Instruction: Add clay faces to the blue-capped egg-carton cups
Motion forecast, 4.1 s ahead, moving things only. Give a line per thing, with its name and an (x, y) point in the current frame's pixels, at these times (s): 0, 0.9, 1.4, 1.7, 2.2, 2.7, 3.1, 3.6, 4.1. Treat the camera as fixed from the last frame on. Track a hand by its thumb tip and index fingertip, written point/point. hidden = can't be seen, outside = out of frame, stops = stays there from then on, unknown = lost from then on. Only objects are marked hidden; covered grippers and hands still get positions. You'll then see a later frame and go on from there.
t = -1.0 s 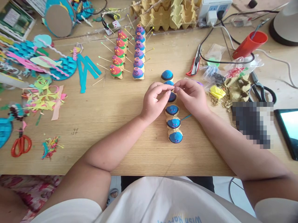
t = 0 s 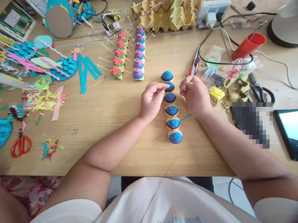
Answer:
right hand: (185, 74)/(187, 86) (191, 75)/(184, 89) (182, 81)/(180, 85) (184, 79)/(184, 92) (181, 82)/(180, 88) (180, 82)/(179, 86) (184, 79)/(181, 91) (182, 79)/(181, 90) (182, 80)/(178, 94)

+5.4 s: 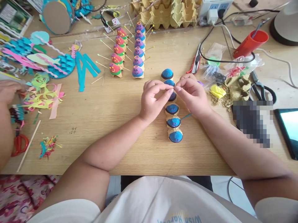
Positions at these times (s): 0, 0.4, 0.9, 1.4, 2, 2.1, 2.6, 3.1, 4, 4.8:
left hand: (174, 89)/(172, 89) (170, 86)/(171, 87) (173, 89)/(172, 89) (174, 90)/(173, 88) (172, 89)/(172, 88) (172, 89)/(172, 88) (172, 89)/(172, 88) (172, 88)/(173, 87) (167, 87)/(174, 85) (165, 87)/(166, 75)
right hand: (175, 88)/(174, 90) (173, 90)/(173, 91) (174, 88)/(174, 90) (174, 88)/(173, 90) (175, 88)/(172, 91) (174, 89)/(172, 91) (174, 90)/(172, 91) (173, 88)/(174, 88) (175, 87)/(174, 88) (172, 84)/(174, 81)

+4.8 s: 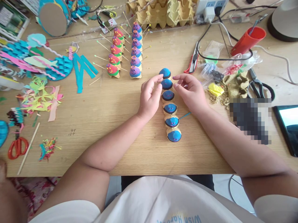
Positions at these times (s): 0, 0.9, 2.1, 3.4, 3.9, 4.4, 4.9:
left hand: (163, 86)/(164, 75) (161, 86)/(165, 75) (162, 86)/(167, 77) (165, 85)/(171, 88) (164, 84)/(171, 87) (162, 82)/(169, 84) (162, 82)/(169, 83)
right hand: (170, 84)/(172, 80) (174, 86)/(174, 87) (170, 87)/(173, 88) (169, 87)/(175, 88) stops

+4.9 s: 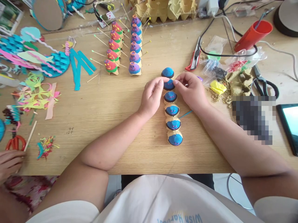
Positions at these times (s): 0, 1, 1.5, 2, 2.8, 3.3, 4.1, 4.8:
plastic bag of purple clay: (200, 79) (200, 79) (200, 79) (200, 79) (200, 79) (200, 79) (189, 70) (174, 79)
left hand: (162, 79)/(169, 81) (162, 79)/(167, 85) (162, 78)/(168, 84) (162, 78)/(168, 83) (161, 77)/(167, 83) (157, 77)/(161, 78) (161, 79)/(161, 80) (164, 83)/(165, 85)
right hand: (170, 80)/(176, 83) (170, 79)/(176, 84) (167, 82)/(174, 84) (168, 83)/(175, 83) (179, 81)/(172, 82) (200, 72)/(196, 59) (189, 70)/(186, 74) (170, 89)/(167, 87)

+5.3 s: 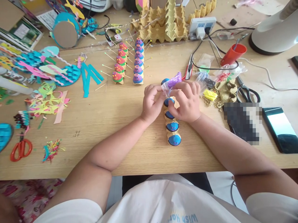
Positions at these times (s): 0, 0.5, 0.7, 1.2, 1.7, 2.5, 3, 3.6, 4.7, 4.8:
plastic bag of purple clay: (173, 83) (177, 82) (173, 86) (172, 92) (173, 92) (175, 92) (175, 91) (175, 89) (184, 89) (183, 90)
right hand: (164, 101)/(167, 96) (171, 96)/(171, 99) (171, 97)/(173, 102) (171, 100)/(170, 77) (169, 97)/(169, 83) (172, 94)/(172, 91) (173, 91)/(175, 91) (172, 92)/(172, 84) (184, 83)/(185, 89) (184, 82)/(184, 83)

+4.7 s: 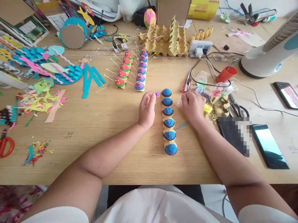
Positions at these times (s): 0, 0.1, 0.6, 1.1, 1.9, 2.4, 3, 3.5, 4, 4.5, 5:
plastic bag of purple clay: (183, 100) (181, 101) (178, 106) stops
small lump of purple clay: (158, 94) (160, 95) (167, 101) (168, 101) (173, 98) (172, 100) (170, 102) (171, 102) (172, 101) (170, 102) hidden
left hand: (154, 92)/(158, 95) (154, 93)/(160, 96) (154, 96)/(168, 102) (153, 96)/(168, 103) (162, 98)/(165, 98) (172, 105)/(171, 102) (170, 103)/(169, 103) (171, 104)/(172, 100) (172, 104)/(172, 101) (170, 103)/(170, 102) (168, 100)/(168, 101)
right hand: (183, 94)/(183, 100) (183, 94)/(183, 95) (168, 104)/(167, 100) (168, 105)/(167, 102) (174, 97)/(174, 101) (176, 98)/(174, 112) (173, 100)/(170, 106) (171, 102)/(170, 108) (171, 102)/(170, 108) (170, 102)/(170, 107) (176, 95)/(176, 103)

